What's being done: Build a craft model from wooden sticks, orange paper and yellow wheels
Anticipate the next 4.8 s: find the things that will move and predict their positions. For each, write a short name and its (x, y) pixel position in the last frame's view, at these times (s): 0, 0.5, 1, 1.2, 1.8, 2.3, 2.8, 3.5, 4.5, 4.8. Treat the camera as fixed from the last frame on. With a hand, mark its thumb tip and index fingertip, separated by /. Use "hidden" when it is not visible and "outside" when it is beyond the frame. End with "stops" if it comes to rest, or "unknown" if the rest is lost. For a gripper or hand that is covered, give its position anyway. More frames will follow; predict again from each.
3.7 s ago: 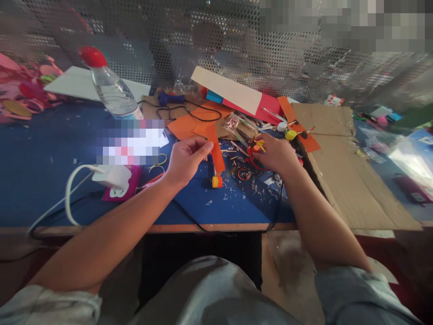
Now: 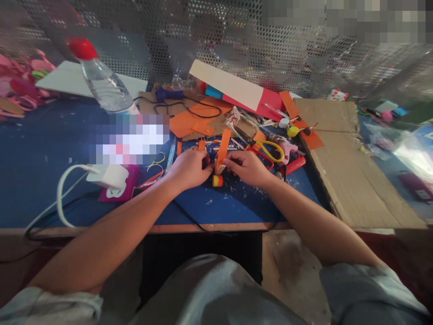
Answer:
orange paper strip: (223, 150) (222, 155) (224, 163) (224, 160) (224, 161) (222, 160) (223, 159) (222, 162) stops
left hand: (211, 167)/(207, 165) (213, 174)/(212, 180) (216, 172)/(215, 175) (215, 172)/(214, 175) (214, 174)/(213, 177) (215, 175)/(211, 177) (215, 175)/(212, 178) (216, 175)/(212, 178) (215, 169)/(213, 166) (213, 165)/(223, 146)
right hand: (219, 160)/(228, 170) (222, 171)/(225, 173) (217, 174)/(227, 173) (217, 174)/(227, 173) (219, 174)/(226, 175) (222, 175)/(228, 174) (217, 176)/(229, 175) (222, 165)/(222, 165) (226, 162)/(226, 150) (227, 161)/(225, 148)

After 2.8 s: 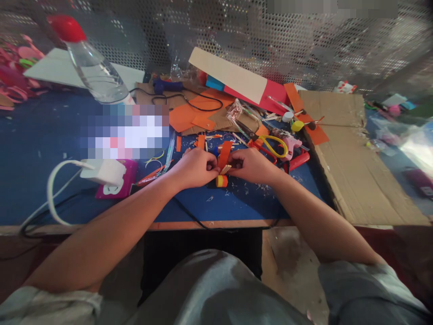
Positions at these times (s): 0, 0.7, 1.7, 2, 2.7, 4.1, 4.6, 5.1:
orange paper strip: (224, 154) (223, 158) (222, 161) (222, 160) (227, 171) (228, 153) stops
wooden stick model with yellow and orange wheel: (223, 174) (223, 173) (224, 171) (224, 170) (235, 177) (239, 154) stops
left hand: (216, 171)/(213, 174) (217, 171)/(213, 174) (216, 165)/(213, 162) (214, 160)/(225, 141) (218, 171)/(223, 160) (224, 155)/(220, 142) stops
right hand: (218, 172)/(231, 171) (223, 161)/(223, 160) (227, 158)/(228, 145) (228, 157)/(227, 143) (223, 167)/(226, 153) (236, 162)/(231, 145) (227, 162)/(227, 149) (227, 161)/(233, 155)

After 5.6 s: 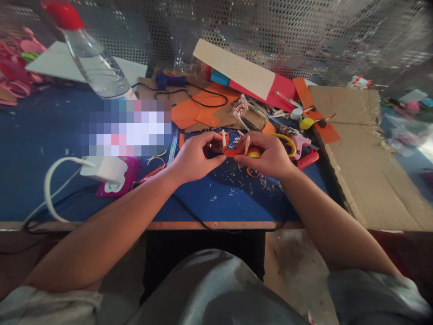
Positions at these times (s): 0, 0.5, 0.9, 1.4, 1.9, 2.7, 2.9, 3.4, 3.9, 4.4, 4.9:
orange paper strip: (232, 153) (233, 157) (237, 161) stops
wooden stick model with yellow and orange wheel: (244, 151) (246, 156) (247, 158) stops
left hand: (226, 158)/(226, 149) (228, 162)/(225, 153) (227, 165)/(225, 156) (229, 167)/(225, 158) (229, 169)/(228, 150) (231, 162)/(226, 145) (230, 161)/(226, 145) (233, 161)/(226, 144) stops
right hand: (232, 159)/(241, 157) (237, 163)/(238, 160) (244, 173)/(233, 160) (241, 171)/(231, 167) (244, 171)/(234, 163) (238, 169)/(229, 157) (238, 168)/(231, 153) (238, 167)/(235, 134) (239, 165)/(232, 139) (239, 166)/(241, 147) (239, 166)/(234, 147)

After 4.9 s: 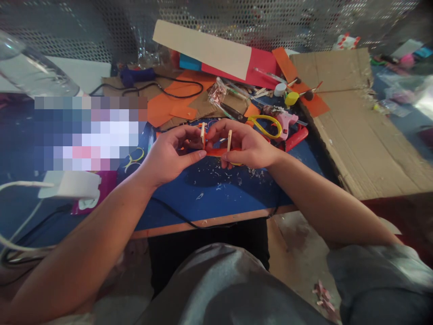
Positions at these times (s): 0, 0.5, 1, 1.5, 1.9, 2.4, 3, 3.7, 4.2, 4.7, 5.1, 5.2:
orange paper strip: (214, 153) (214, 154) (211, 154) (211, 150) (213, 150) (214, 150) (212, 152) (208, 152) (203, 155) (191, 144) (196, 147) (200, 151)
wooden stick model with yellow and orange wheel: (226, 151) (223, 152) (220, 153) (222, 150) (223, 150) (224, 149) (221, 152) (217, 155) (213, 159) (203, 156) (205, 166) (208, 173)
left hand: (212, 155)/(205, 137) (215, 157)/(207, 140) (213, 156)/(204, 138) (208, 154)/(201, 133) (212, 157)/(204, 133) (212, 158)/(204, 136) (210, 150)/(205, 137) (207, 149)/(205, 139) (205, 144)/(204, 140) (204, 136)/(198, 132) (212, 146)/(205, 139) (216, 153)/(210, 144)
right hand: (217, 160)/(209, 140) (215, 163)/(207, 142) (213, 168)/(204, 143) (217, 159)/(209, 136) (218, 160)/(209, 135) (217, 159)/(209, 138) (215, 163)/(206, 145) (211, 166)/(198, 143) (211, 170)/(200, 142) (216, 173)/(199, 144) (219, 147)/(210, 139) (215, 146)/(213, 140)

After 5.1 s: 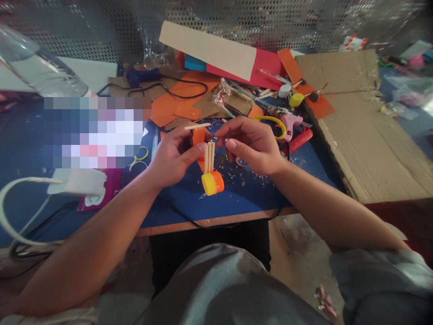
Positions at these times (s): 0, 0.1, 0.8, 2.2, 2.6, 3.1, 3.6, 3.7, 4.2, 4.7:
orange paper strip: (200, 146) (204, 151) (211, 169) (212, 162) (208, 155) (210, 158) (211, 165) (210, 165) (211, 167) (212, 168)
wooden stick model with yellow and orange wheel: (209, 165) (212, 172) (217, 184) (222, 174) (218, 171) (221, 170) (219, 171) (217, 170) (215, 175) (214, 176)
left hand: (216, 146)/(209, 139) (220, 153)/(214, 144) (223, 164)/(216, 157) (215, 157)/(212, 155) (215, 154)/(214, 144) (214, 156)/(213, 141) (209, 154)/(211, 143) (207, 152)/(210, 143) (205, 157)/(213, 145) (206, 158)/(212, 147)
right hand: (224, 147)/(215, 139) (220, 146)/(218, 140) (214, 162)/(219, 155) (217, 145)/(222, 136) (221, 132)/(222, 138) (215, 140)/(223, 142) (213, 139)/(223, 147) (210, 144)/(223, 151) (208, 168)/(224, 170) (208, 173)/(218, 173)

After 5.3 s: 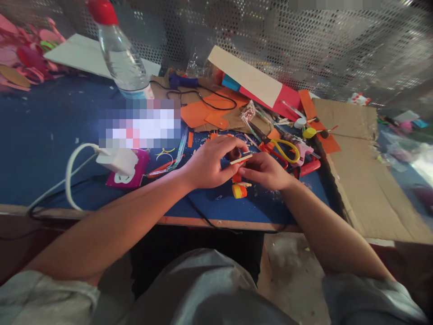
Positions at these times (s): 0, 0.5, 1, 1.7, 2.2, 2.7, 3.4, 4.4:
orange paper strip: (238, 173) (238, 174) (239, 171) (239, 180) (237, 177) (242, 168) (239, 170) (242, 165)
left hand: (238, 163)/(247, 156) (238, 163)/(246, 156) (237, 163)/(246, 156) (239, 167)/(249, 161) (237, 168)/(248, 160) (238, 165)/(251, 144) (242, 164)/(246, 150) (241, 172)/(244, 159)
right hand: (236, 171)/(241, 177) (234, 177)/(238, 180) (233, 180)/(239, 178) (234, 178)/(237, 185) (231, 186)/(239, 186) (234, 182)/(238, 180) (242, 167)/(244, 177) (242, 160)/(244, 149)

